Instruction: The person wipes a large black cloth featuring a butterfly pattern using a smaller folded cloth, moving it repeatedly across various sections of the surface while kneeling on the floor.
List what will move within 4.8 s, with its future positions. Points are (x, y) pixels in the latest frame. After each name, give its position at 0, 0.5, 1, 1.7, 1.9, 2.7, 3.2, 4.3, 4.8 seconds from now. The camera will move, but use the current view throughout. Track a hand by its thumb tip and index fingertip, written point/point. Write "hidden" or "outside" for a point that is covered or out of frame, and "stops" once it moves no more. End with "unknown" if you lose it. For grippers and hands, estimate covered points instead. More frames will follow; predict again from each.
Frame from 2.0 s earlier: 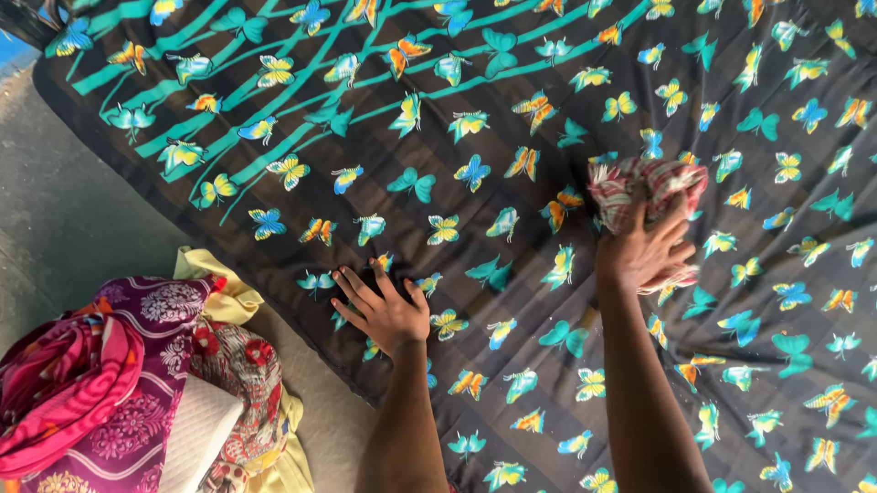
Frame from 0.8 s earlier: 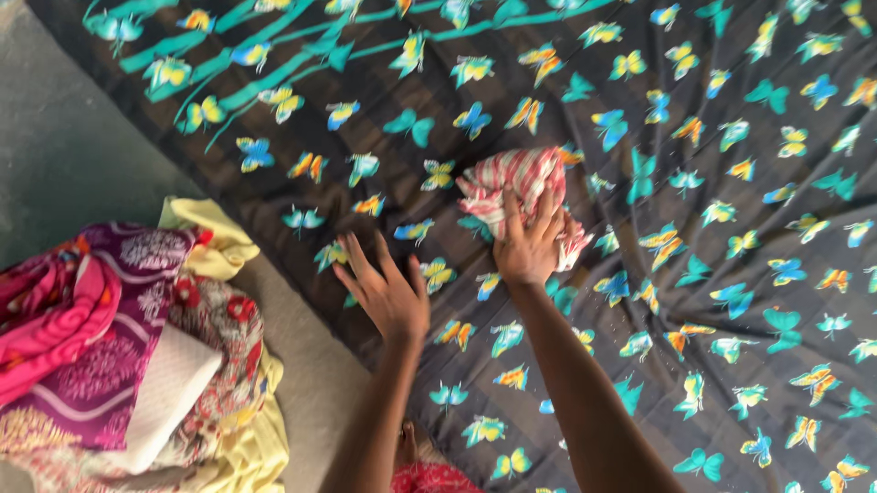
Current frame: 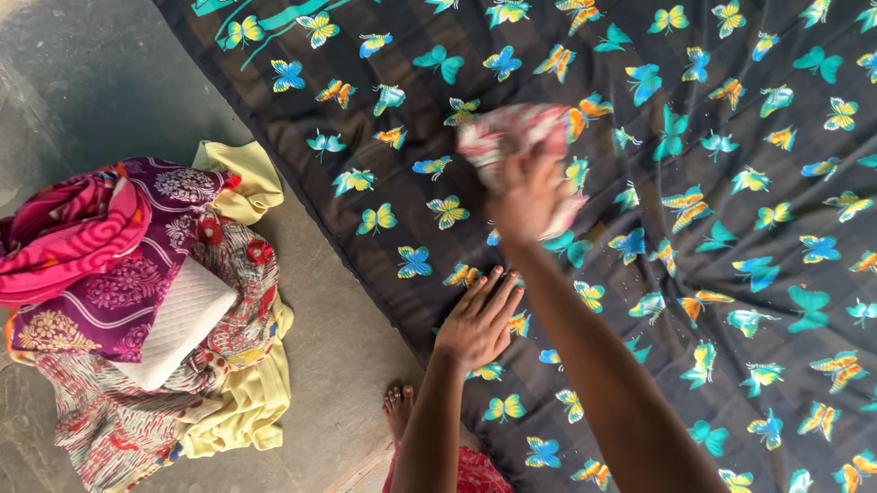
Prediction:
red and white checked rag: (517, 151) (381, 201) (366, 241) (555, 215) (695, 165) (608, 205) (578, 223) stops
left hand: (505, 321)/(514, 290) (509, 324)/(514, 283) (507, 326)/(516, 285) (508, 319)/(516, 277) (509, 317)/(507, 270) (513, 315)/(497, 263) (513, 312)/(497, 262) (508, 314)/(499, 264) (510, 320)/(497, 270)
right hand: (499, 179)/(510, 147) (393, 231)/(389, 201) (385, 271)/(368, 234) (563, 247)/(556, 217) (663, 180)/(682, 140) (591, 244)/(616, 196) (549, 265)/(570, 225) (544, 269)/(562, 226) (548, 268)/(569, 227)

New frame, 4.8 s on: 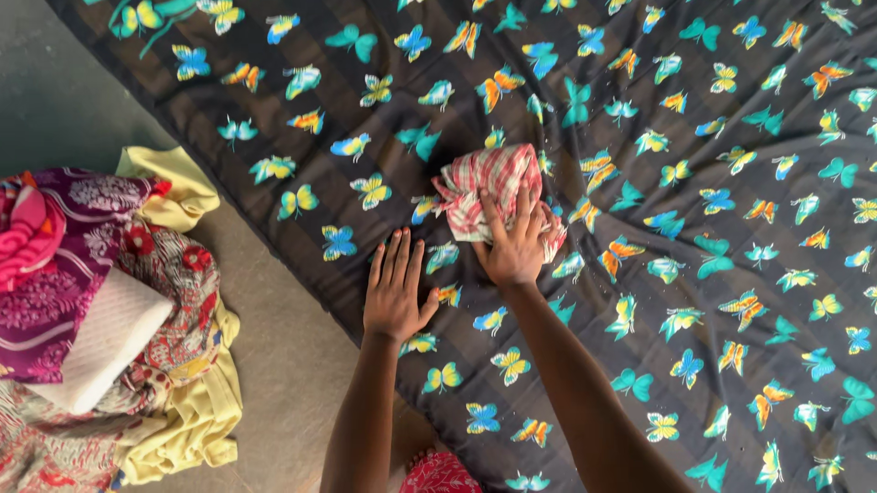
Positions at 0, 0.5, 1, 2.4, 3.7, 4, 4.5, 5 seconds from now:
red and white checked rag: (493, 194) (495, 195) (400, 296) (430, 303) (446, 286) (486, 208) (412, 341) (557, 92)
left hand: (435, 289)/(417, 240) (521, 364)/(504, 324) (527, 370)/(537, 335) (520, 358)/(470, 317) (509, 356)/(479, 315) (512, 353)/(480, 310) (509, 355)/(475, 320) (510, 356)/(476, 313)
right hand: (470, 237)/(482, 193) (473, 240)/(484, 197) (397, 326)/(391, 290) (470, 318)/(460, 282) (500, 301)/(486, 272) (525, 228)/(517, 200) (423, 328)/(398, 311) (573, 141)/(580, 117)

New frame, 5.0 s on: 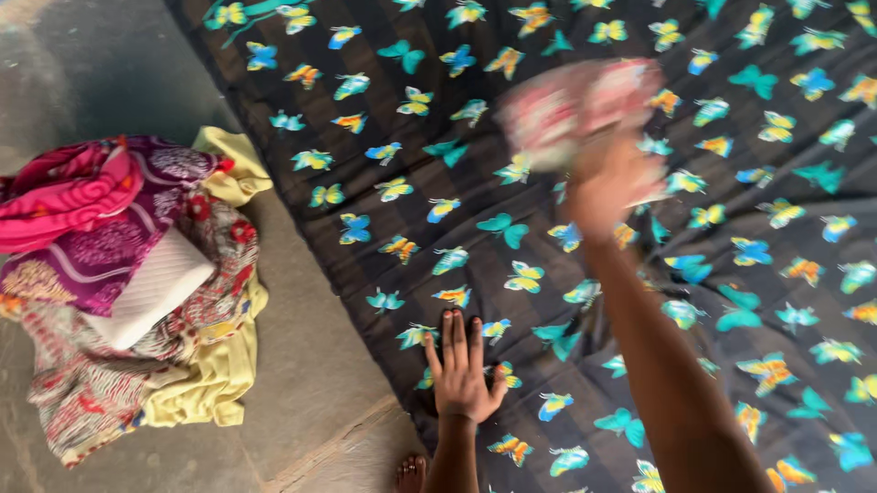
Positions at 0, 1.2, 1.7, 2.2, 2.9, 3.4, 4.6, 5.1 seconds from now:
red and white checked rag: (580, 116) (682, 231) (514, 321) (571, 290) (624, 291) (732, 287) (591, 297) (590, 293)
right hand: (592, 165)/(600, 142) (677, 252)/(681, 242) (536, 365)/(523, 347) (583, 335)/(580, 324) (619, 334)/(639, 315) (719, 315)/(773, 293) (570, 344)/(586, 303) (564, 341)/(582, 301)

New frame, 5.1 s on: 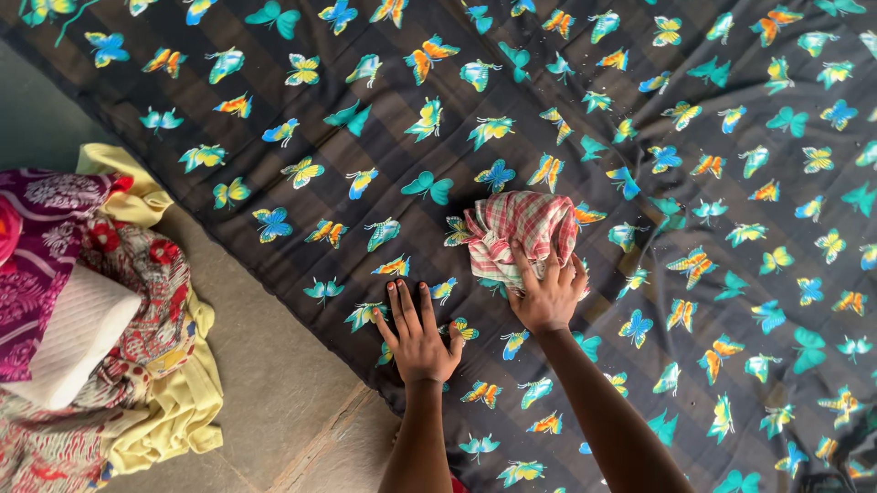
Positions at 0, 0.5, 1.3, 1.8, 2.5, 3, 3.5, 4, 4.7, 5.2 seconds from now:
red and white checked rag: (522, 234) (521, 236) (520, 234) (523, 241) (523, 241) (505, 255) (378, 417) (489, 270) (645, 202) (629, 256)
left hand: (452, 318)/(420, 285) (448, 319)/(419, 284) (448, 321)/(421, 287) (458, 341)/(436, 318) (550, 400)/(517, 362) (551, 399)/(519, 363) (547, 397)/(515, 357) (550, 398)/(518, 359) stops
right hand: (508, 286)/(515, 244) (508, 285)/(514, 243) (507, 286)/(516, 243) (510, 287)/(518, 248) (510, 287)/(519, 252) (500, 292)/(495, 258) (412, 421)/(399, 403) (508, 307)/(522, 280) (634, 246)/(644, 219) (638, 288)/(633, 271)

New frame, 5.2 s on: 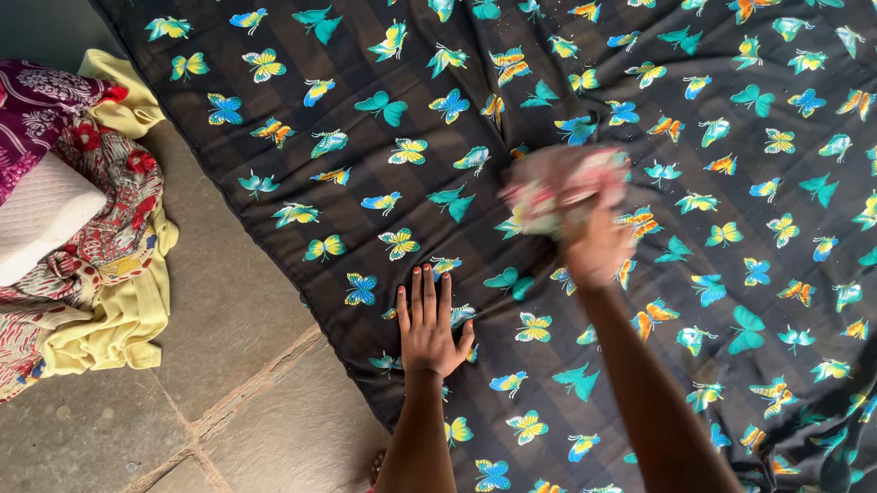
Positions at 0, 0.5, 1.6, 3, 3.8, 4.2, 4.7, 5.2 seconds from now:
red and white checked rag: (567, 188) (454, 260) (604, 226) (523, 254) stops
left hand: (469, 319)/(443, 274) (472, 328)/(437, 282) (470, 316)/(446, 269) (467, 314)/(443, 268) (466, 315)/(442, 269) (465, 315)/(442, 271) (465, 316)/(442, 274) (466, 349)/(439, 319)
right hand: (574, 224)/(569, 202) (458, 319)/(448, 284) (597, 269)/(593, 248) (509, 304)/(508, 273) stops

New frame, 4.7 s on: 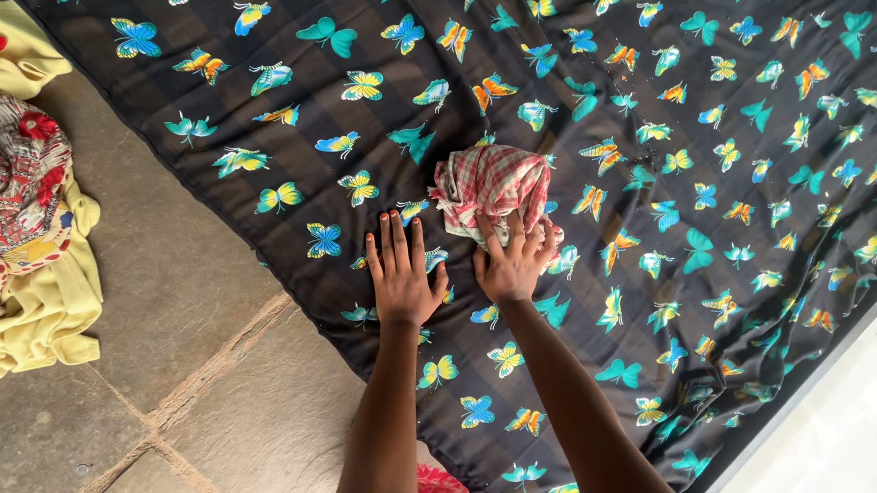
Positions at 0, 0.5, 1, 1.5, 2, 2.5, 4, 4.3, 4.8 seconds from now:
red and white checked rag: (493, 192) (494, 193) (499, 196) (288, 404) (385, 266) (418, 187) (513, 176) (640, 161) (619, 189)
left hand: (439, 261)/(412, 218) (445, 293)/(414, 264) (488, 334)/(463, 306) (489, 339)/(467, 307) (491, 332)/(460, 306) (488, 335)/(464, 306) stops
right hand: (481, 246)/(481, 213) (482, 249)/(484, 216) (491, 248)/(485, 214) (343, 407)/(303, 396) (424, 293)/(421, 258) (422, 259)/(416, 205) (570, 223)/(554, 197) (627, 199)/(650, 173) (637, 246)/(649, 220)

